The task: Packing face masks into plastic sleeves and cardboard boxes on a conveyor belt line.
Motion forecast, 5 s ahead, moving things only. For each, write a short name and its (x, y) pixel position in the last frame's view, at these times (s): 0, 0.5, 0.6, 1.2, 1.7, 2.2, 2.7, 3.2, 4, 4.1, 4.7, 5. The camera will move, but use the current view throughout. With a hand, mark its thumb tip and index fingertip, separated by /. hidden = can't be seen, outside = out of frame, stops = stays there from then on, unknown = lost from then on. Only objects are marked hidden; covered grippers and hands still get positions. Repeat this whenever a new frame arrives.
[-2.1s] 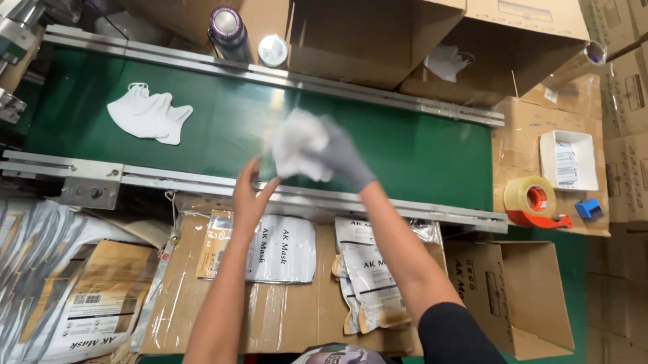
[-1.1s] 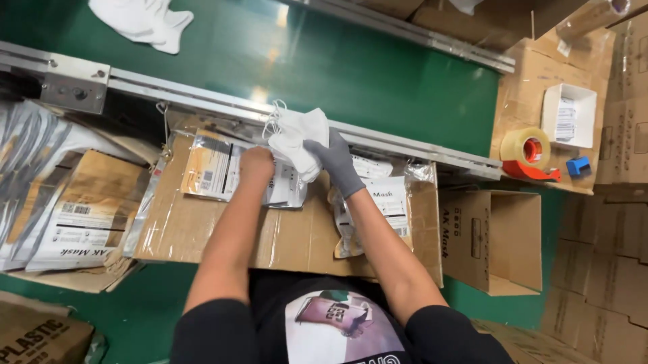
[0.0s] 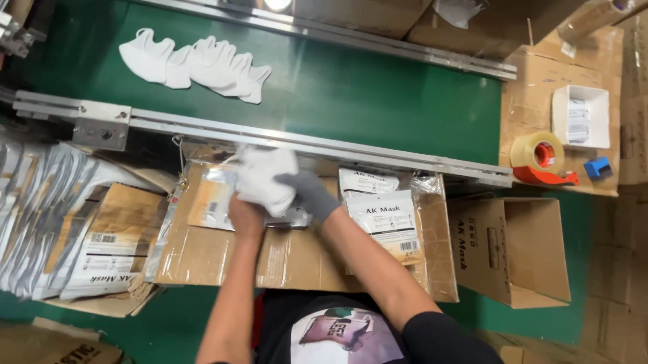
stack of white face masks: (266, 177) (304, 211) (311, 197) hidden hidden hidden hidden hidden hidden hidden hidden hidden
AK Mask plastic sleeve: (235, 199) (277, 184) (277, 165) (316, 172) (311, 215) (339, 232) (311, 218) (296, 199) (336, 196) (340, 196) (584, 260) hidden
bunch of filled mask packs: (381, 220) (381, 220) (381, 220) (381, 220) (381, 220) (381, 220) (381, 220) (381, 220) (357, 230) (362, 230) (550, 246) (569, 272)
left hand: (255, 198)/(251, 194) (298, 173)/(297, 176) (319, 183)/(315, 181) (308, 202)/(322, 173) (311, 184)/(309, 176) (318, 187)/(312, 189) (298, 168)/(295, 172) (270, 155)/(268, 162) (337, 257)/(324, 201) (344, 259)/(332, 205) (318, 205)/(318, 199) (346, 219)/(345, 215)
right hand: (285, 173)/(282, 168) (301, 186)/(311, 177) (309, 189)/(316, 183) (319, 178)/(315, 162) (332, 196)/(334, 191) (326, 206)/(321, 192) (327, 219)/(324, 211) (346, 252)/(345, 248) (373, 201)/(364, 208) (361, 201)/(356, 204) (548, 266)/(554, 246) (565, 276)/(568, 267)

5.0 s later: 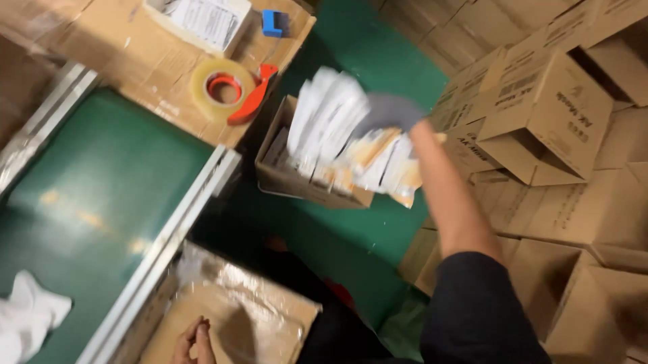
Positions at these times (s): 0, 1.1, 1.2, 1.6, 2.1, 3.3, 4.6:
bunch of filled mask packs: (349, 136) (335, 176) (337, 174) (330, 158) (331, 153) (320, 135) (320, 135)
stack of white face masks: (25, 318) (25, 318) (25, 318) (25, 318) (25, 318) (7, 336) (29, 296)
left hand: (201, 327)/(199, 320) (326, 149)/(328, 137) (330, 149)/(329, 144) (330, 171)/(325, 161) (305, 155)/(303, 147) outside (26, 353)/outside
right hand: (354, 136)/(353, 115) (351, 161)/(353, 163) (347, 158)/(348, 156) (346, 169)/(346, 167) (331, 174)/(335, 174) (11, 307)/(22, 257) outside

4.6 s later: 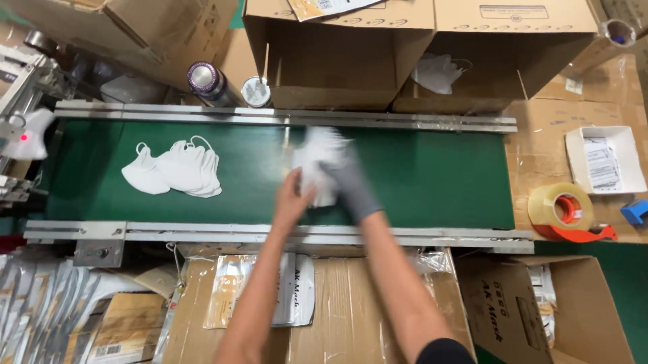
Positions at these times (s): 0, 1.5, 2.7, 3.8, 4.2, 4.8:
stack of white face masks: (321, 164) (282, 211) (290, 293) hidden hidden hidden
AK Mask plastic sleeve: (248, 291) (248, 291) (253, 309) outside outside (362, 314)
left hand: (293, 184)/(279, 171) (289, 223)/(278, 198) (290, 292)/(290, 292) (287, 320)/(285, 315) (296, 303)/(290, 302) (265, 270)/(262, 262)
right hand: (317, 174)/(325, 155) (290, 212)/(294, 185) (297, 284)/(309, 262) (313, 328)/(323, 318) (314, 331)/(315, 326) (368, 278)/(382, 268)

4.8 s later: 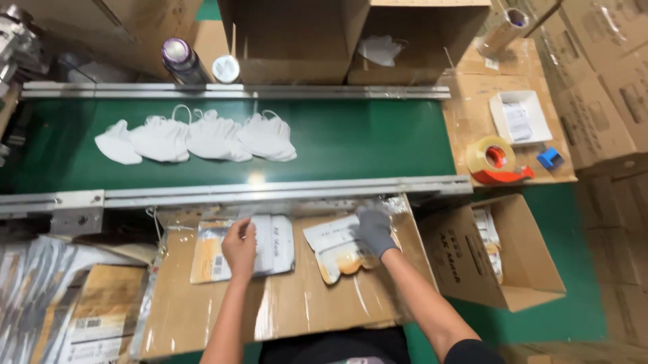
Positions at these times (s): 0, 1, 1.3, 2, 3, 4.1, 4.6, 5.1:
stack of white face masks: (215, 138) (283, 122) (244, 130) (302, 154) (233, 164) (278, 213) (285, 242) (295, 276)
AK Mask plastic sleeve: (233, 249) (233, 249) (233, 249) (233, 249) (233, 249) (233, 271) (245, 240) (260, 229)
left hand: (251, 224)/(249, 218) (223, 139)/(205, 131) (241, 147)/(241, 149) (271, 178)/(255, 167) (248, 174)/(235, 162) (257, 260)/(253, 260) (261, 246)/(261, 243) (273, 244)/(262, 233)
right hand: (344, 225)/(357, 218) (291, 126)/(291, 119) (257, 134)/(256, 125) (310, 163)/(315, 151) (264, 178)/(267, 149) (286, 214)/(286, 199) (290, 238)/(299, 227) (298, 251)/(292, 232)

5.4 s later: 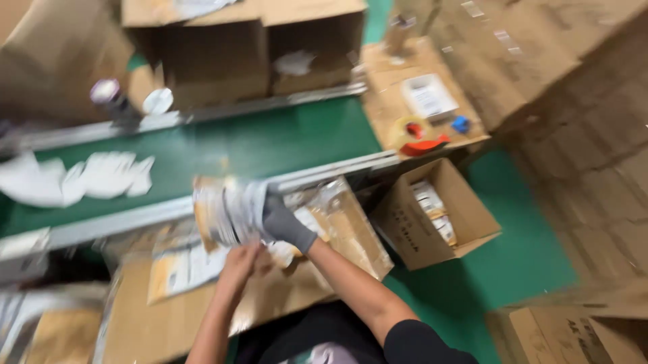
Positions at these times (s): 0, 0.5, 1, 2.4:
AK Mask plastic sleeve: (231, 212) (236, 228) (236, 227) (299, 243)
left hand: (248, 238)/(257, 236) (210, 210)/(209, 210) (217, 201)/(217, 204) (266, 234)/(256, 229)
right hand: (254, 213)/(253, 196) (250, 218)/(260, 208) (236, 222)/(246, 210) (310, 234)/(314, 227)

